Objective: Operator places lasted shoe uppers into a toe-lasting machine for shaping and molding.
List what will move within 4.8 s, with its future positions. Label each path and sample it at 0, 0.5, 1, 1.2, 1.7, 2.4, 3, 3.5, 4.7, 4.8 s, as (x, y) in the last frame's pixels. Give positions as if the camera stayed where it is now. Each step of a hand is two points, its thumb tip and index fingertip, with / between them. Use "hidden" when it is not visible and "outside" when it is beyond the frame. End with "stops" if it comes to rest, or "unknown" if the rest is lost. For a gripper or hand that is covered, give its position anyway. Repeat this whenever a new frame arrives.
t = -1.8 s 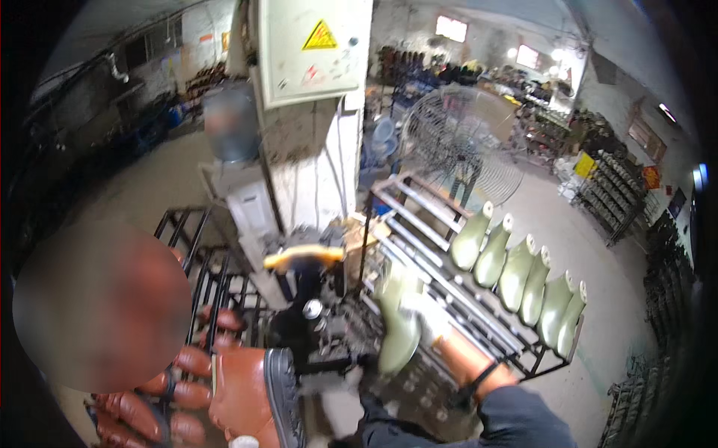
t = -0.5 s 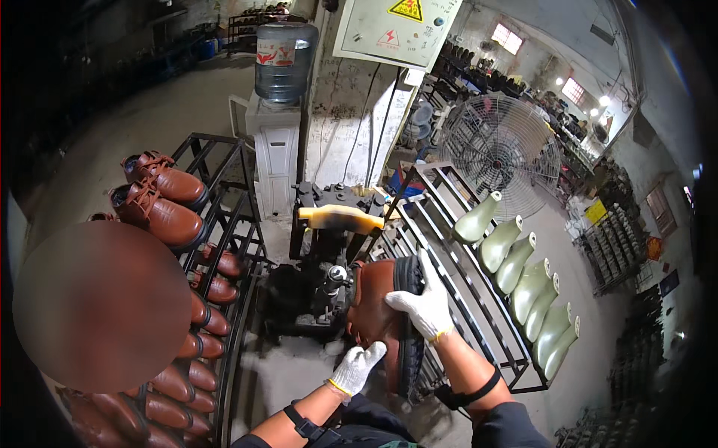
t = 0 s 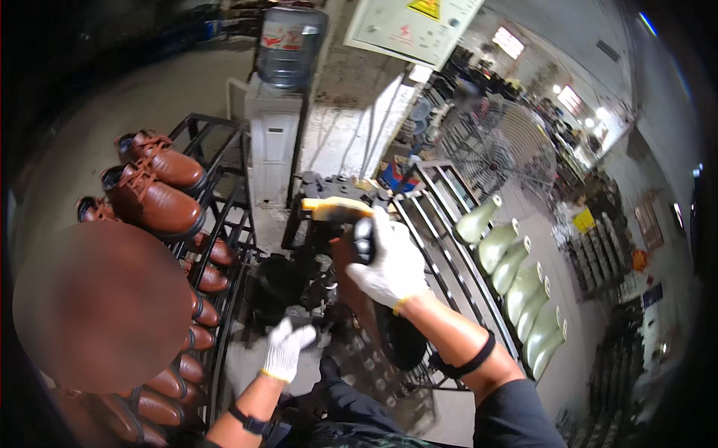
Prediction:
brown leather shoe: (379, 297) (347, 312) (340, 312) (342, 316) (357, 304) (378, 366) outside hidden hidden hidden
green shoe last: hidden hidden hidden hidden hidden (361, 326) (361, 326) (356, 353) (474, 208) (458, 200)
left hand: (310, 336)/(309, 330) (338, 287)/(330, 269) (324, 312)/(327, 287) (347, 335)/(327, 303) (342, 352)/(341, 340) (382, 406)/(357, 367) outside unknown
right hand: (358, 267)/(374, 214) (364, 283)/(356, 272) (360, 315)/(357, 299) (359, 333)/(355, 320) (356, 349)/(351, 343) (390, 387)/(403, 363) outside (355, 321)/(378, 273) (480, 183)/(488, 180) (460, 169)/(469, 156)

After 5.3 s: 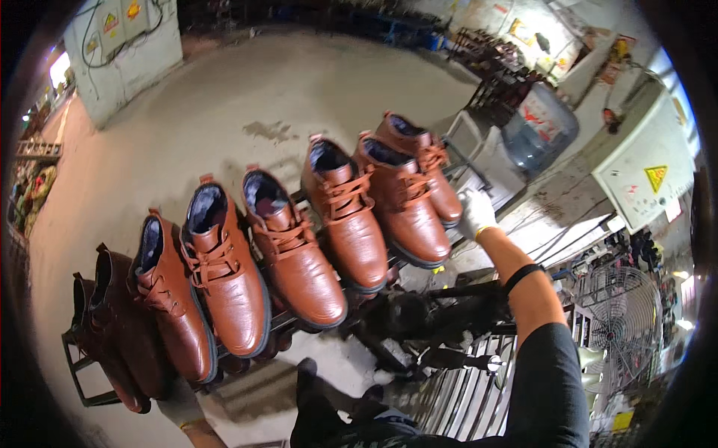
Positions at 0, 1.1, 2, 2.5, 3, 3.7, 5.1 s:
brown leather shoe: hidden hidden (468, 385) (518, 384) (515, 381) (500, 387) (494, 397)
left hand: (175, 376)/(169, 369) (316, 310)/(309, 295) (436, 398)/(443, 386) (443, 397)/(440, 391) (526, 374)/(528, 352) (502, 382)/(505, 371) (555, 390)/(562, 379)
right hand: (460, 213)/(460, 195) (434, 192)/(443, 182) (504, 384)/(525, 362) (542, 370)/(555, 360) (535, 377)/(533, 364) (521, 390)/(522, 377) (489, 406)/(492, 398)

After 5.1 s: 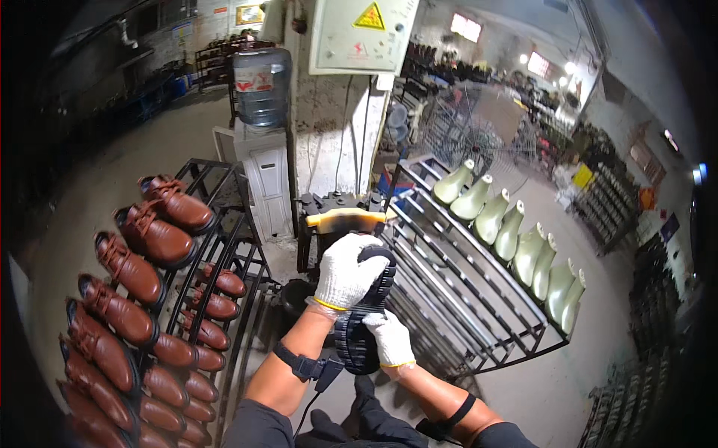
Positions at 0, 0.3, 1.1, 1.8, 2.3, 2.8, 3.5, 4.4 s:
brown leather shoe: (363, 308) (355, 303) (293, 416) (277, 397) (191, 311) (195, 303) stops
green shoe last: hidden hidden (316, 287) (316, 287) (316, 287) (305, 293) (426, 292) (529, 326)
brown leather shoe: hidden hidden hidden hidden hidden (187, 355) (307, 371) (411, 319)
left hand: (382, 258)/(378, 244) (386, 248)/(388, 231) (234, 398)/(235, 381) (271, 406)/(248, 388) (168, 294)/(161, 295) (166, 333)/(161, 348) (290, 393)/(314, 402) (401, 324)/(403, 318)
right hand: (365, 320)/(367, 309) (370, 308)/(381, 290) (310, 429)/(293, 390) (277, 371)/(266, 356) (342, 384)/(340, 381) (280, 266)/(280, 244) (430, 291)/(426, 282) (448, 310)/(443, 300)

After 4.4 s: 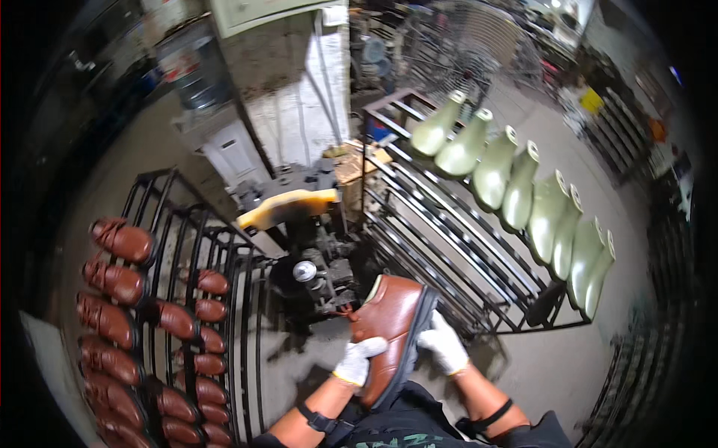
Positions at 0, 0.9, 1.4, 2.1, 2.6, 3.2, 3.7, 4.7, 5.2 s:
brown leather shoe: (388, 336) (332, 313) (312, 318) (325, 320) (321, 339) (350, 406) (339, 447) (171, 358) (171, 358)
green shoe last: hidden hidden hidden hidden hidden (319, 339) (319, 339) (319, 339) (296, 344)
left hand: (375, 344)/(378, 335) (288, 311)/(281, 293) (286, 316)/(280, 287) (321, 364)/(317, 347) (324, 372)/(299, 346) (371, 428)/(348, 398) outside/(335, 441) (158, 379)/(151, 383) (163, 413)/(164, 409)
right hand: (434, 324)/(432, 303) (288, 310)/(303, 256) (291, 311)/(293, 279) (325, 359)/(322, 349) (271, 364)/(285, 327) (337, 430)/(344, 419) outside/(342, 437) (340, 401)/(344, 391) (265, 327)/(264, 264)

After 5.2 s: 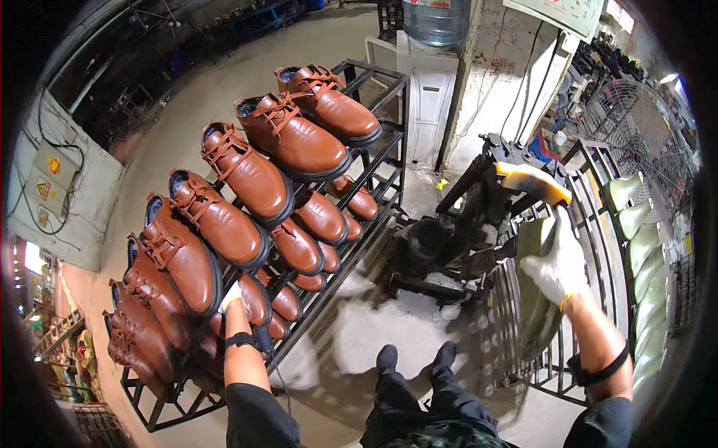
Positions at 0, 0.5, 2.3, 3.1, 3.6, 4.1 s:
green shoe last: (540, 289) (535, 338) hidden (599, 360) stops
brown leather shoe: (251, 298) (393, 335) (550, 273) (532, 289) (516, 317) (305, 345)
left hand: (248, 294)/(246, 289) (433, 352)/(429, 344) (545, 256)/(539, 241) (523, 290)/(522, 269) (495, 365)/(493, 345) (290, 340)/(279, 339)
right hand: (534, 261)/(558, 211) (549, 342)/(537, 338) (567, 253)/(566, 235) (549, 301)/(545, 286) (499, 358)/(503, 346) (401, 375)/(410, 367)

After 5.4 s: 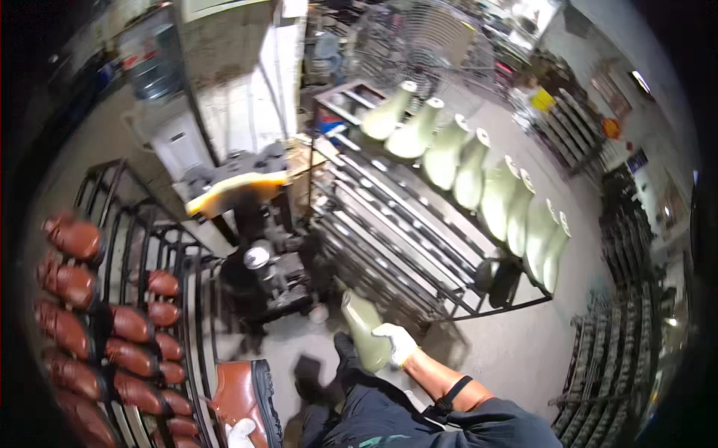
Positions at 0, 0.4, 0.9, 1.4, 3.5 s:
green shoe last: (365, 330) (479, 258) (485, 257) hidden hidden
brown leather shoe: (247, 405) (341, 321) (337, 286) (271, 269) (282, 405)
left hand: (253, 392)/(249, 372) (343, 339)/(333, 310) (343, 329)/(337, 311) (250, 320)/(250, 306) (281, 425)/(276, 405)
right hand: (381, 326)/(374, 322) (480, 255)/(480, 256) (342, 277)/(374, 219) (255, 261)/(272, 183) (303, 439)/(292, 418)

